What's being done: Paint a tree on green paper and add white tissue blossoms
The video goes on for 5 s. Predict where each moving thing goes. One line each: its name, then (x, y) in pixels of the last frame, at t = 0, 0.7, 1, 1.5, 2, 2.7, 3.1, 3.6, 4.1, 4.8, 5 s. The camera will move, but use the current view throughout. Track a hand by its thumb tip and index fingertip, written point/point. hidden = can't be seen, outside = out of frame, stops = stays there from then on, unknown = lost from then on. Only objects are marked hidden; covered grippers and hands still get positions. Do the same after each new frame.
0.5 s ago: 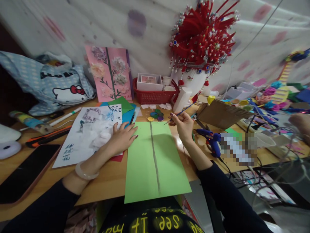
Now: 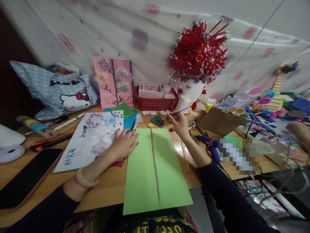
thin blue paintbrush: (177, 113) (169, 114) (170, 114) (172, 120) (162, 126) (162, 126) (165, 125) (164, 125) (162, 127) (165, 125) (167, 124)
left hand: (135, 141)/(139, 136) (136, 141)/(139, 136) (135, 141)/(139, 136) (139, 144)/(139, 136) stops
right hand: (168, 115)/(170, 115) (166, 116)/(166, 116) (166, 116)/(167, 117) (165, 123)/(167, 125) (158, 129)/(160, 132) (157, 131)/(159, 133) (161, 129)/(160, 130) (160, 128)/(161, 130) (157, 130)/(160, 133) (160, 129)/(161, 130) (162, 128)/(162, 129)

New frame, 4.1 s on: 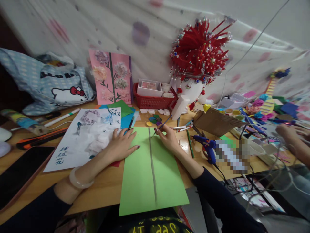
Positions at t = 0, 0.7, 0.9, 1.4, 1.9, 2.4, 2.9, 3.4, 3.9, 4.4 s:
thin blue paintbrush: (161, 126) (164, 124) (166, 123) (170, 121) (161, 126) (161, 125) (161, 125) (161, 125) (164, 124) (168, 121)
right hand: (156, 129)/(158, 133) (159, 128)/(159, 129) (161, 127)/(161, 128) (164, 123)/(166, 127) (155, 126)/(157, 128) (156, 126)/(158, 129) (156, 126)/(158, 129) (156, 126)/(158, 130) (159, 125)/(160, 128) (161, 124)/(164, 128)

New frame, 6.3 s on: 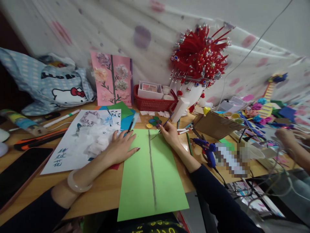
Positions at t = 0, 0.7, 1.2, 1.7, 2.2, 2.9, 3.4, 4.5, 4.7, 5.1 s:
thin blue paintbrush: (165, 125) (170, 121) (172, 119) (172, 119) (173, 119) (159, 130) (148, 132) (150, 137) stops
left hand: (138, 147)/(136, 136) (137, 147)/(136, 136) (138, 147)/(136, 136) (137, 147)/(136, 136) (138, 147)/(136, 136) (138, 160)/(135, 135) (139, 161)/(135, 135) (137, 164)/(136, 135) stops
right hand: (160, 126)/(162, 129) (164, 123)/(165, 126) (166, 119)/(164, 122) (166, 119)/(164, 121) (167, 119)/(165, 121) (154, 131)/(152, 135) (146, 131)/(147, 138) (147, 137)/(153, 145) stops

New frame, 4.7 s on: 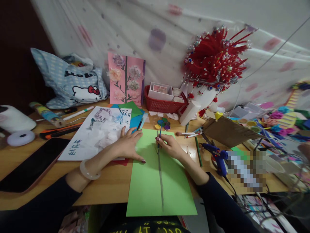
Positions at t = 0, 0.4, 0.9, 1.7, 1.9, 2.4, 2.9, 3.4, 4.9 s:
thin blue paintbrush: (159, 137) (159, 136) (165, 131) (167, 135) (164, 137) (162, 138) (161, 136) stops
right hand: (156, 138)/(162, 145) (155, 138)/(159, 145) (160, 132)/(158, 137) (164, 136)/(165, 143) (162, 137)/(164, 143) (161, 137)/(162, 143) (160, 137)/(161, 142) stops

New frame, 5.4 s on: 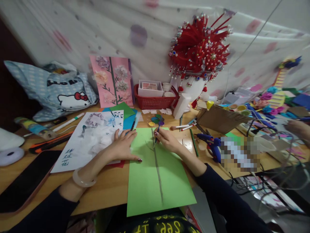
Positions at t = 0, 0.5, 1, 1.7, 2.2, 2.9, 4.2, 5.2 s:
thin blue paintbrush: (157, 135) (167, 123) (173, 120) (180, 112) (170, 114) (174, 113) (179, 149) (181, 152)
left hand: (141, 161)/(138, 134) (141, 161)/(138, 134) (142, 161)/(138, 134) (141, 161)/(138, 134) (143, 155)/(139, 134) (143, 155)/(139, 134) (141, 162)/(139, 134) (140, 163)/(139, 135)
right hand: (155, 133)/(159, 139) (163, 124)/(163, 128) (169, 119)/(166, 121) (172, 112)/(171, 114) (167, 116)/(165, 117) (169, 114)/(167, 115) (174, 151)/(171, 156) (178, 149)/(173, 152)

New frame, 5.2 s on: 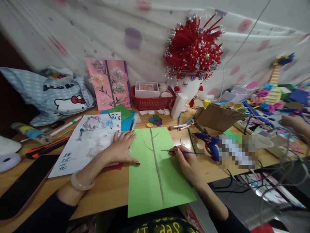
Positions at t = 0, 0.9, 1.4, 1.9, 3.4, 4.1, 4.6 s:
thin blue paintbrush: (178, 151) (181, 153) (180, 155) (177, 157) (181, 153) (183, 156) (184, 156)
right hand: (175, 149)/(171, 152) (174, 150)/(170, 153) (172, 153)/(169, 157) (171, 155)/(168, 159) (175, 149)/(172, 154) (174, 153)/(170, 154) (176, 153)/(171, 153)

